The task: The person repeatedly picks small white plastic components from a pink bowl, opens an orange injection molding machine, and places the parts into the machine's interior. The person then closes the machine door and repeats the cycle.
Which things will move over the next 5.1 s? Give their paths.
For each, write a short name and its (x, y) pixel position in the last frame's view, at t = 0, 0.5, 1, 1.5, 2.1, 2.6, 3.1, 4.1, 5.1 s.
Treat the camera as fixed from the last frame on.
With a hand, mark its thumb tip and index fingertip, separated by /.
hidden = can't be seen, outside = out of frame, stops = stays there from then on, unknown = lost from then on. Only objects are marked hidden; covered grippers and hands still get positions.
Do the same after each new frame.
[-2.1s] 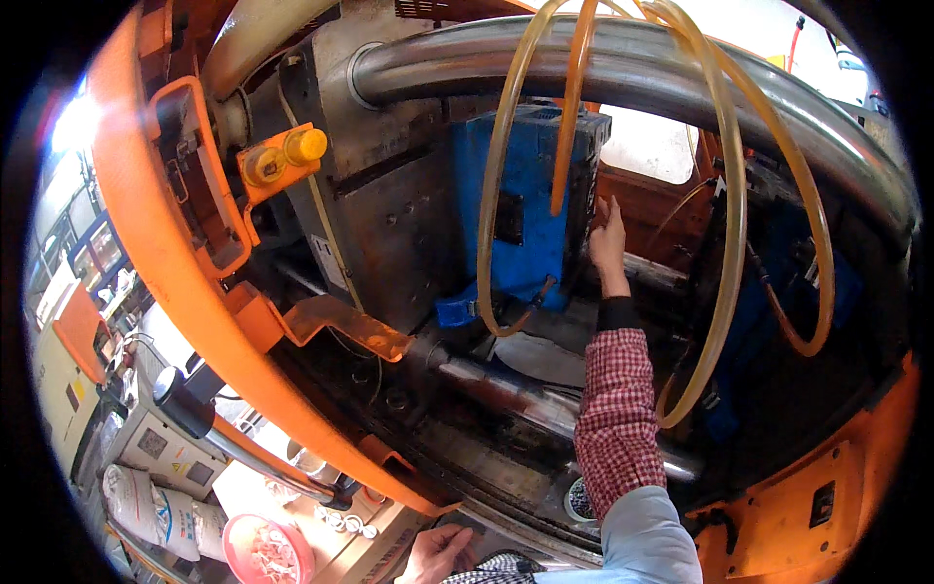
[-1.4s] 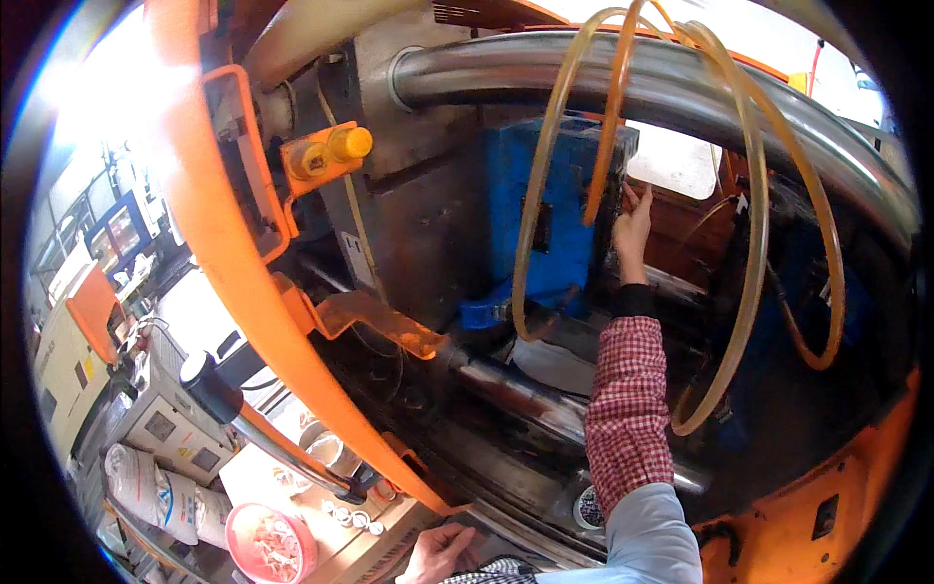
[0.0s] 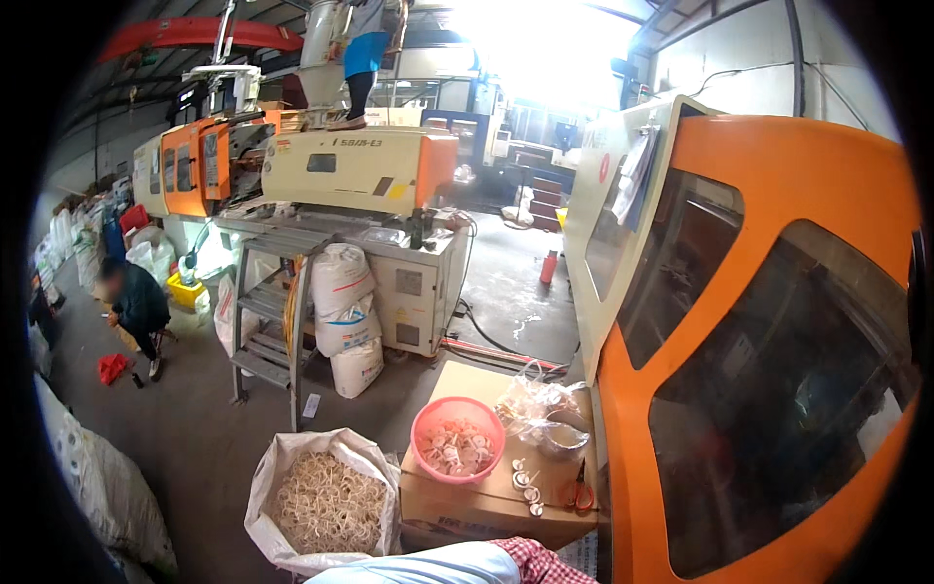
orange sliding machine door: (744, 350) (782, 399) (739, 461) (650, 284) stops
white plastic runner with round parts: (527, 488) (527, 488) (527, 488) (524, 480) (458, 443) (427, 431) (428, 429) (421, 431) (440, 430)
right hand: outside outside outside (536, 490)/(549, 483) (481, 438)/(478, 434) (448, 455)/(436, 450) (439, 467)/(433, 456) (459, 441)/(452, 447) (445, 439)/(440, 435)

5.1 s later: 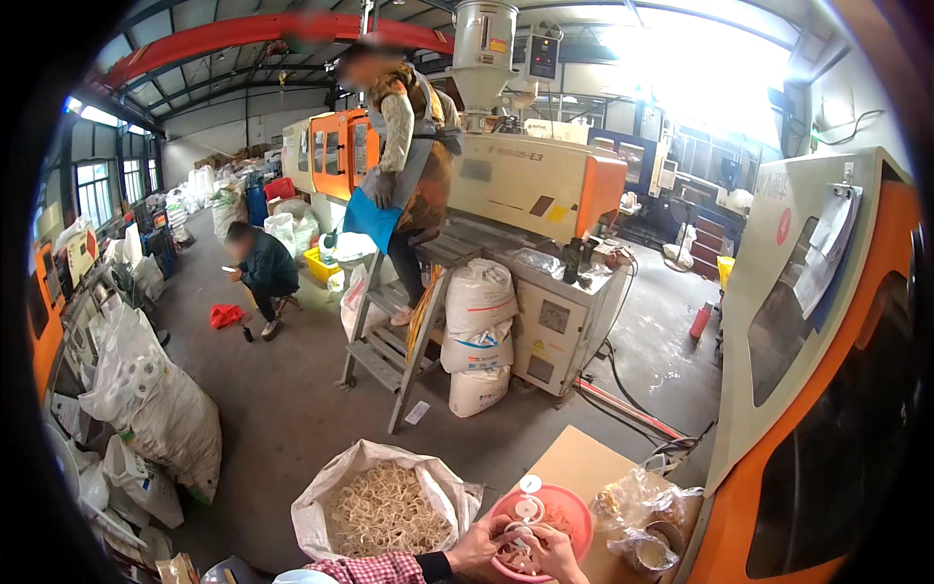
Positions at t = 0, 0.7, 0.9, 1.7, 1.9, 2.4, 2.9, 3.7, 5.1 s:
white plastic runner with round parts: (522, 521) (519, 527) (514, 520) (521, 529) (513, 512) (530, 532) (479, 518) (501, 519) (512, 519)
left hand: (517, 534)/(521, 529) (517, 531)/(522, 529) (516, 533)/(520, 538) (508, 535)/(512, 527) (505, 529)/(509, 523) (505, 544)/(511, 540) (492, 527)/(493, 520) (498, 524)/(501, 522) (513, 523)/(515, 518)
right hand: (523, 536)/(520, 528) (529, 535)/(526, 532) (524, 542)/(521, 535) (528, 541)/(522, 547) (542, 535)/(540, 544) (555, 520)/(555, 505) (532, 531)/(539, 518) (528, 536)/(521, 531) (545, 532)/(543, 530)

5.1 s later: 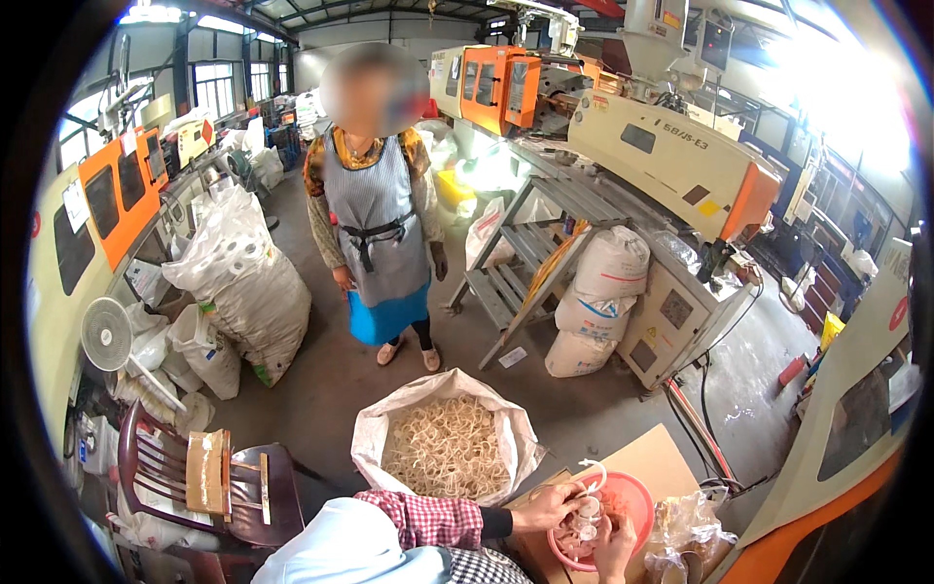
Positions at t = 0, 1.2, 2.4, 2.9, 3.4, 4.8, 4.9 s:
white plastic runner with round parts: (587, 499) (588, 510) (427, 475) hidden hidden hidden hidden
left hand: (589, 505)/(590, 500) (584, 510)/(587, 511) (433, 489)/(430, 491) (480, 487)/(476, 481) outside unknown
right hand: (608, 523)/(606, 520) (586, 524)/(587, 524) (604, 536)/(603, 544) (603, 572)/(606, 563) unknown

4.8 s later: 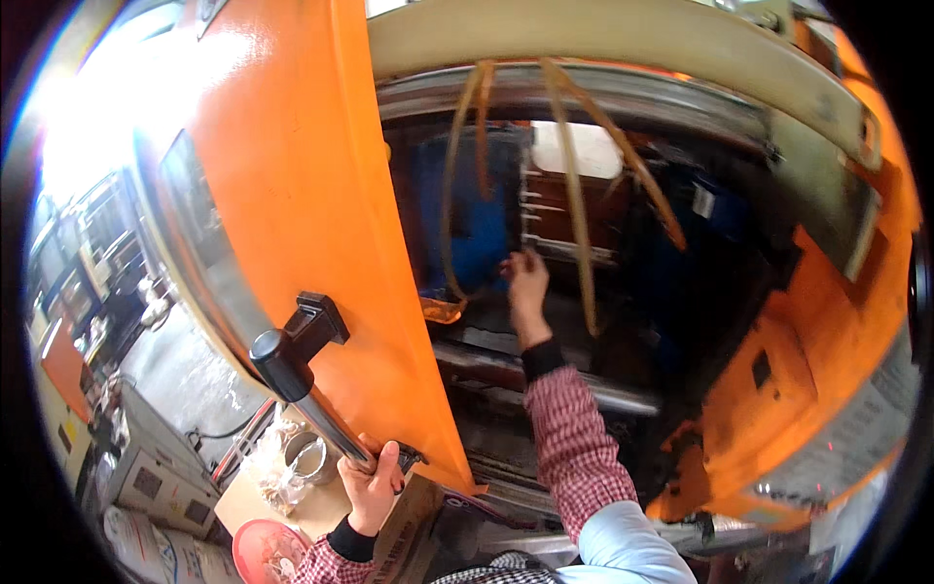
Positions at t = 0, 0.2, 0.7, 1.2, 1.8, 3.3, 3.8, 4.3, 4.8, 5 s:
orange sliding machine door: (299, 219) (268, 234) (269, 272) (245, 288) stops
white plastic runner with round parts: (527, 213) (527, 213) (542, 208) (416, 515) (330, 524) stops
left hand: (392, 443)/(386, 460) (365, 430)/(361, 451) (346, 424)/(340, 443) (324, 510)/(318, 503) outside (547, 428)/(563, 436) (539, 428)/(544, 432) (501, 415)/(513, 412) (499, 435)/(510, 440) (497, 437)/(510, 440)
right hand: (522, 255)/(524, 246) (550, 221)/(555, 223) (568, 208)/(565, 213) (473, 510)/(472, 500) (361, 557)/(357, 550) (564, 449)/(560, 441) (547, 434)/(546, 425) (544, 282)/(545, 281) (533, 239)/(535, 242) (532, 239)/(535, 241)

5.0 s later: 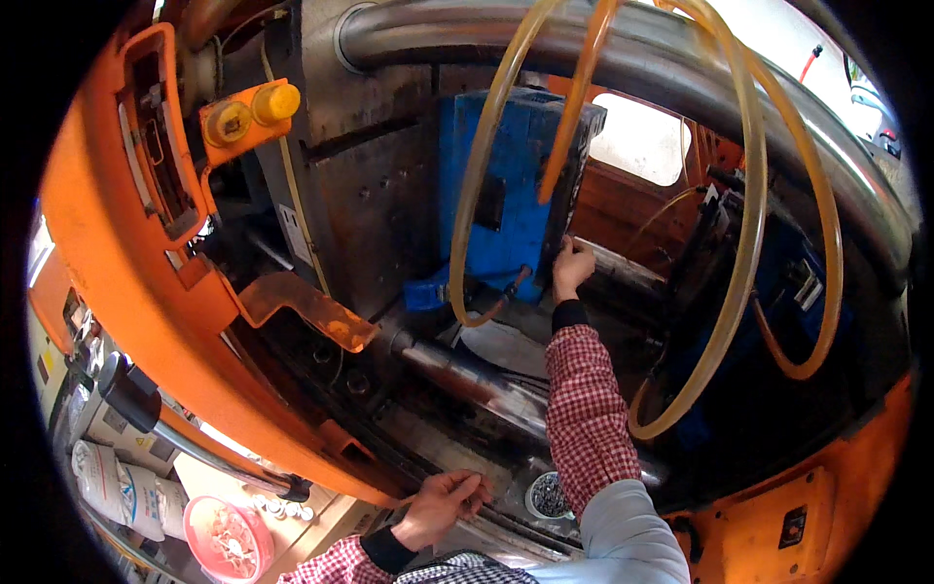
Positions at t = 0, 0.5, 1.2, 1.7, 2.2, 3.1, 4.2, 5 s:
left hand: (475, 479)/(488, 484) (465, 447)/(472, 468) (477, 433)/(493, 433) (475, 477)/(489, 478) (461, 470)/(474, 477) (467, 458)/(482, 476) (457, 478)/(470, 491) (483, 479)/(496, 501)
right hand: (569, 239)/(572, 242) (545, 283)/(545, 279) (565, 327)/(562, 322) (576, 218)/(579, 220) (569, 239)/(572, 218) (588, 270)/(582, 267) (581, 193)/(583, 190) (493, 501)/(497, 490)

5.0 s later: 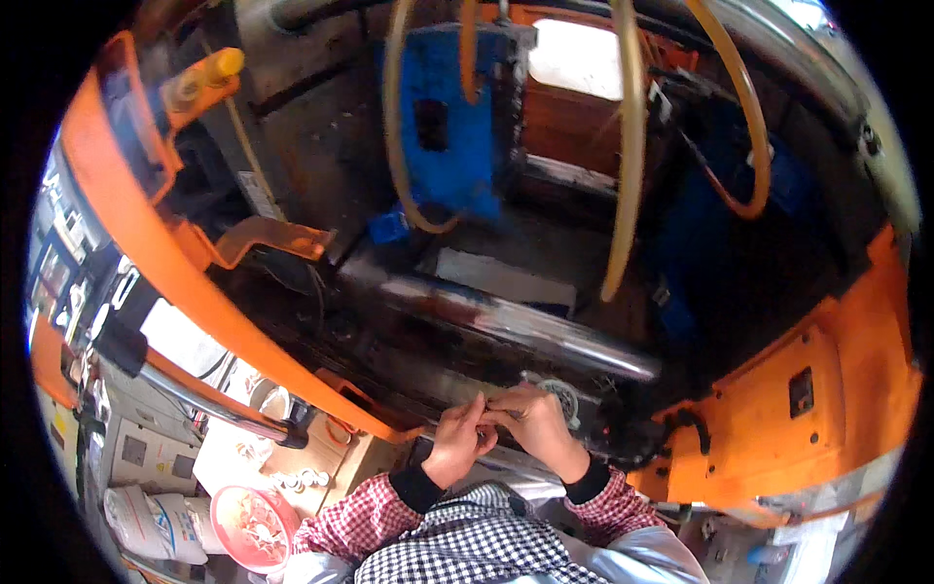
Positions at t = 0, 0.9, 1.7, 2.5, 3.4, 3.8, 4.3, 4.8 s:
left hand: (478, 395)/(495, 416) (558, 412)/(564, 392) (465, 447)/(466, 436) (466, 441)/(463, 430) (476, 464)/(479, 450) (468, 465)/(468, 448) (472, 466)/(474, 455) (442, 468)/(444, 458)
right hand: (491, 414)/(493, 403) (547, 325)/(544, 321) (537, 83)/(546, 77) (531, 71)/(533, 65) (532, 126)/(544, 100) (529, 127)/(545, 98) (530, 153)/(540, 127) (528, 169)/(538, 147)

